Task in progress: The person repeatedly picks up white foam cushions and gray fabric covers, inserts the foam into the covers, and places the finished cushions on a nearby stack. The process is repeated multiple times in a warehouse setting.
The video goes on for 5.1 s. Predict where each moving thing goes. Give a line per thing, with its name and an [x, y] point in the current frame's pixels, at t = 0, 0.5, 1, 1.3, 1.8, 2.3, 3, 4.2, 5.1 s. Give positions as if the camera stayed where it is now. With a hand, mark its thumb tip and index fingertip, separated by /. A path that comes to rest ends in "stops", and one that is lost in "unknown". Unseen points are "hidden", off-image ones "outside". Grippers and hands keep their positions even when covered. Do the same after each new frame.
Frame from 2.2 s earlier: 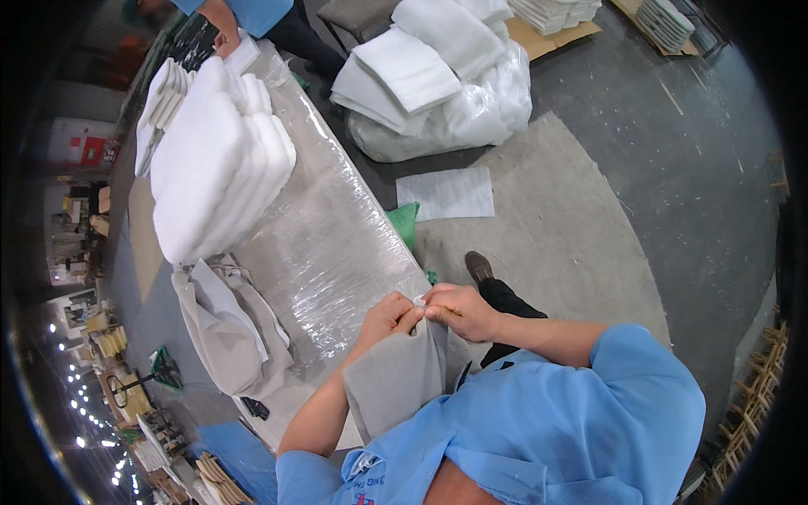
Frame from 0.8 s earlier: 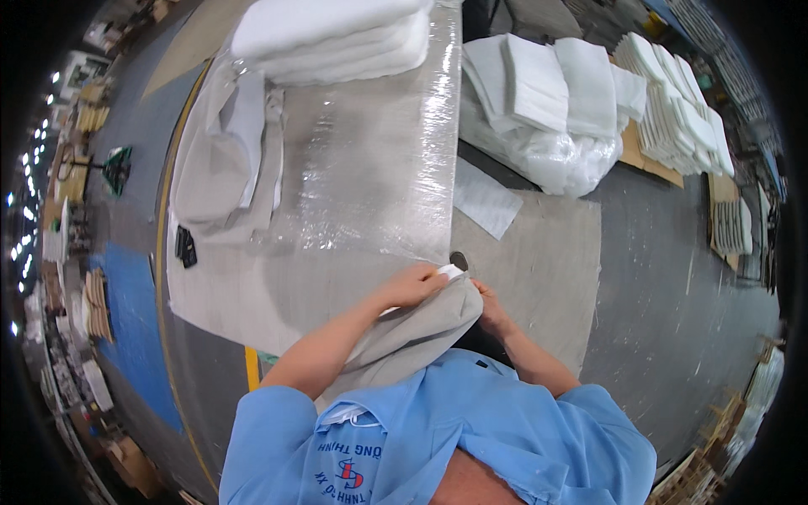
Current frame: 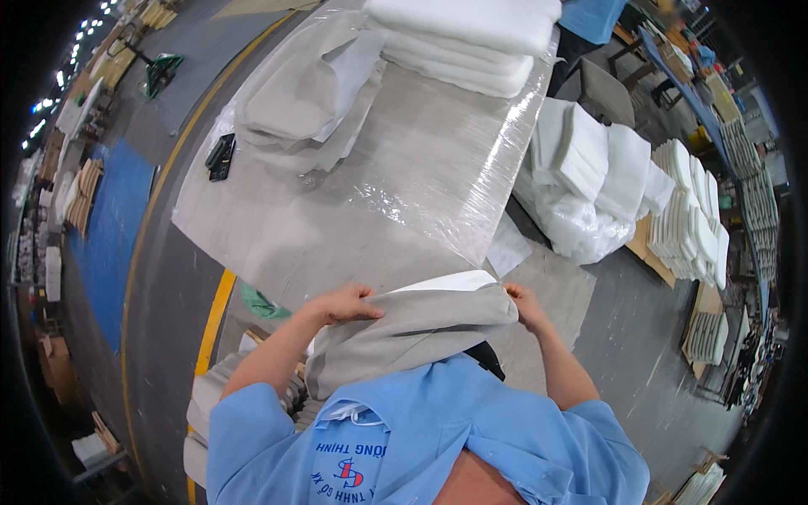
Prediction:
foam cushion in gray fabric cover: [410, 331] [405, 339] [401, 329] [399, 330] [400, 330] [383, 317] [397, 294] [431, 327] [429, 333]
left hand: [384, 312]/[373, 311] [377, 289]/[365, 282] [361, 319]/[351, 308] [343, 327]/[336, 322] [390, 358]/[394, 349] [378, 315]/[386, 307] [391, 272]/[385, 266] [449, 276]/[440, 280] [460, 285]/[454, 282]
right hand: [495, 294]/[490, 288] [404, 314]/[406, 304] [416, 302]/[410, 286] [405, 298]/[413, 281] [399, 287]/[399, 272] [390, 282]/[397, 277] [390, 322]/[389, 303] [473, 274]/[471, 273] [484, 282]/[475, 279]

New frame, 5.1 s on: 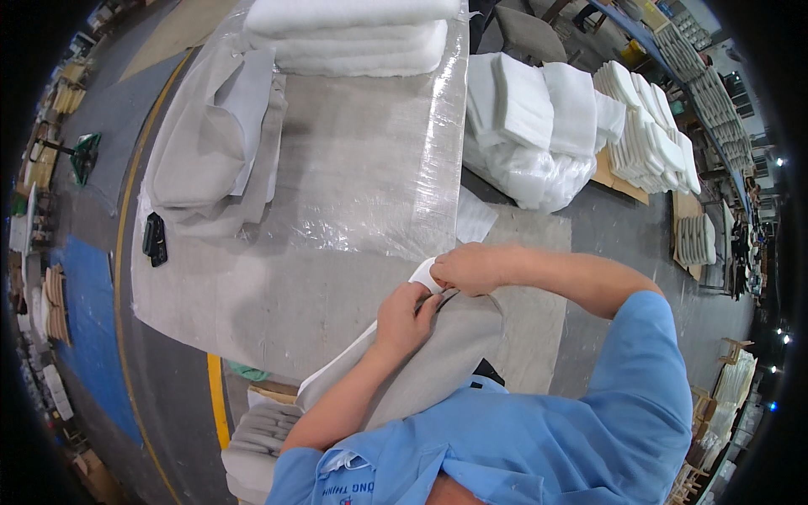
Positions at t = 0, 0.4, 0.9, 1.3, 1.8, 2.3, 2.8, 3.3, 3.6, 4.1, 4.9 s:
foam cushion in gray fabric cover: [420, 357] [422, 362] [419, 359] [422, 358] [417, 357] [417, 357] [417, 357] [404, 348] [380, 333] [374, 332] [447, 346]
left hand: [436, 299]/[429, 298] [450, 301]/[437, 307] [439, 293]/[439, 297] [450, 297]/[450, 300] [450, 291]/[449, 295] [439, 290]/[436, 293] [441, 288]/[436, 289] [431, 279]/[431, 284] [404, 267]/[404, 267] [401, 289]/[404, 287] [453, 289]/[441, 294]
right hand: [461, 285]/[450, 284] [459, 290]/[445, 287] [467, 292]/[461, 288] [469, 288]/[468, 280] [467, 288]/[464, 282] [463, 291]/[461, 289] [467, 277]/[461, 279] [455, 302]/[443, 288] [433, 295]/[434, 275] [435, 290]/[436, 272] [500, 290]/[468, 288]

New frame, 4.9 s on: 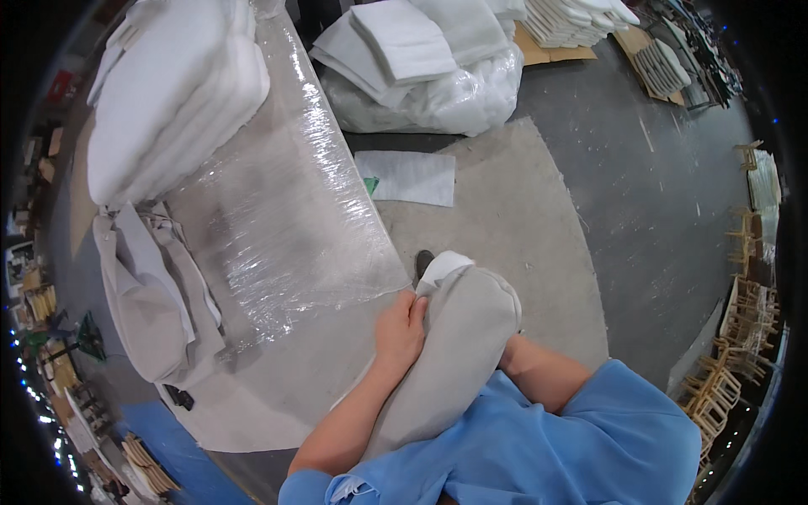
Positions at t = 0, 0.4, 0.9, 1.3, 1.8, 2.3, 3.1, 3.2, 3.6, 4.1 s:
foam cushion in gray fabric cover: [444, 356] [442, 342] [402, 343] [429, 350] [411, 345] [437, 348] [417, 382] [436, 383] [458, 386] [463, 383]
left hand: [419, 298]/[412, 307] [417, 269]/[410, 281] [399, 275]/[399, 287] [416, 265]/[412, 273] [416, 257]/[410, 266] [431, 273]/[428, 272] [428, 308]/[419, 312] [444, 305]/[432, 309] [468, 309]/[456, 312] [455, 306]/[448, 305]
right hand: [471, 268]/[437, 283] [464, 282]/[441, 302] [451, 267]/[429, 290] [444, 282]/[425, 301] [433, 291]/[417, 296] [457, 260]/[454, 255] [440, 301]/[443, 302] [455, 295]/[456, 296] [472, 307]/[474, 311] [456, 314]/[461, 318]

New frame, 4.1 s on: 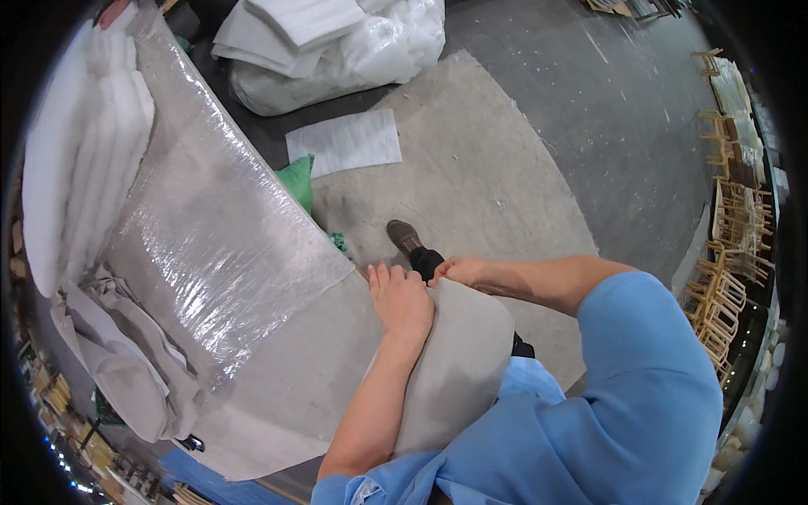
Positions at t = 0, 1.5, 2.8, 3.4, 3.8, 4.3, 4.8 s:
foam cushion in gray fabric cover: [452, 364] [382, 403] [375, 399] [379, 397] [379, 390] [368, 372] [381, 370]
left hand: [420, 282]/[413, 281] [327, 440]/[336, 419] [330, 336]/[352, 308] [447, 298]/[426, 300] [429, 317]/[406, 303] [412, 276]/[394, 273] [424, 285]/[411, 287]
right hand: [426, 287]/[433, 290] [436, 406]/[385, 405] [409, 428]/[395, 415] [413, 329]/[400, 334] [420, 308]/[402, 319] [409, 280]/[394, 292] [421, 285]/[408, 300]

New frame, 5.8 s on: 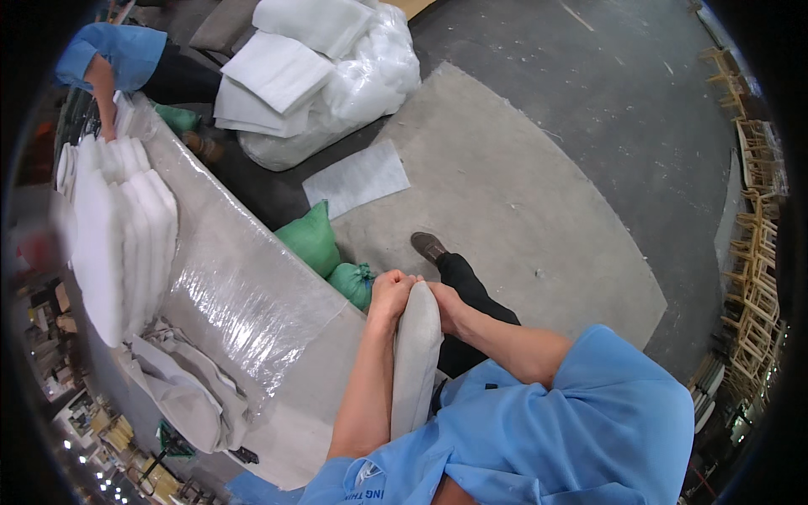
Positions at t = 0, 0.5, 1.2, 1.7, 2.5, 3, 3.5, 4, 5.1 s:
foam cushion in gray fabric cover: [415, 357] [434, 356] [418, 371] [383, 385] [382, 399] [387, 398] [392, 396] [383, 386] [374, 363]
left hand: [413, 276]/[410, 287] [425, 291]/[421, 301] [390, 388]/[388, 392] [363, 411]/[361, 408] outside outside [329, 488]/[299, 460] [338, 396]/[342, 397] [345, 383]/[340, 390]
right hand: [415, 275]/[404, 290] [426, 287]/[420, 299] [392, 292]/[404, 303] [348, 290]/[352, 293] [350, 370]/[345, 356] [351, 363]/[347, 352] [347, 364]/[335, 358] [356, 373]/[350, 355] [333, 337]/[323, 322]

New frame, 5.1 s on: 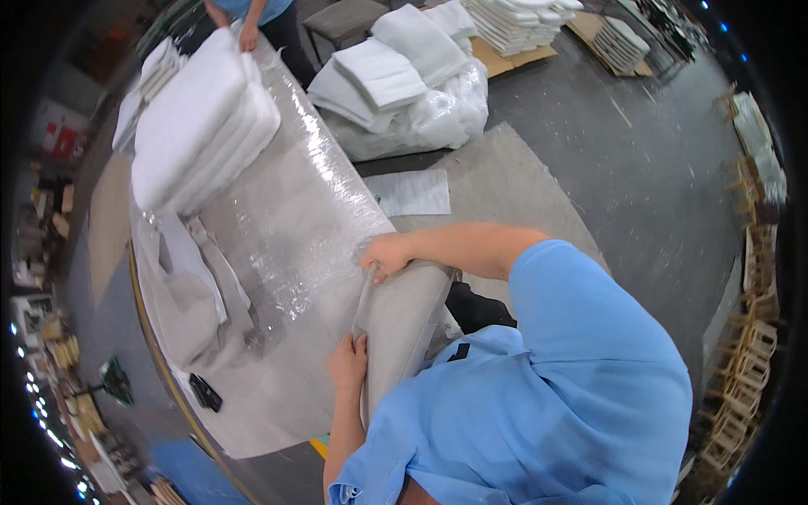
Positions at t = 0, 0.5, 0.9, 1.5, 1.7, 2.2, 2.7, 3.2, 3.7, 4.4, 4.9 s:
foam cushion in gray fabric cover: [401, 322] [386, 316] [372, 313] [427, 314] [428, 303] [440, 314] [432, 317] [434, 319] [400, 348] [410, 343] [410, 350]
left hand: [366, 335]/[354, 346] [365, 287]/[369, 286] [369, 290]/[368, 294] [391, 288]/[388, 298] [393, 283]/[386, 295] [388, 323]/[387, 338] [384, 356]/[384, 361] [378, 348]/[378, 357] [373, 402]/[374, 391] [370, 337]/[368, 336] [361, 341]/[359, 347]
right hand: [375, 283]/[368, 270] [412, 268]/[410, 272] [417, 255]/[408, 262] [431, 269]/[424, 279] [429, 262]/[421, 272] [441, 266]/[435, 276] [420, 255]/[431, 246] [413, 248]/[416, 234] [434, 321]/[400, 313] [466, 378]/[460, 373] [371, 313]/[371, 306]

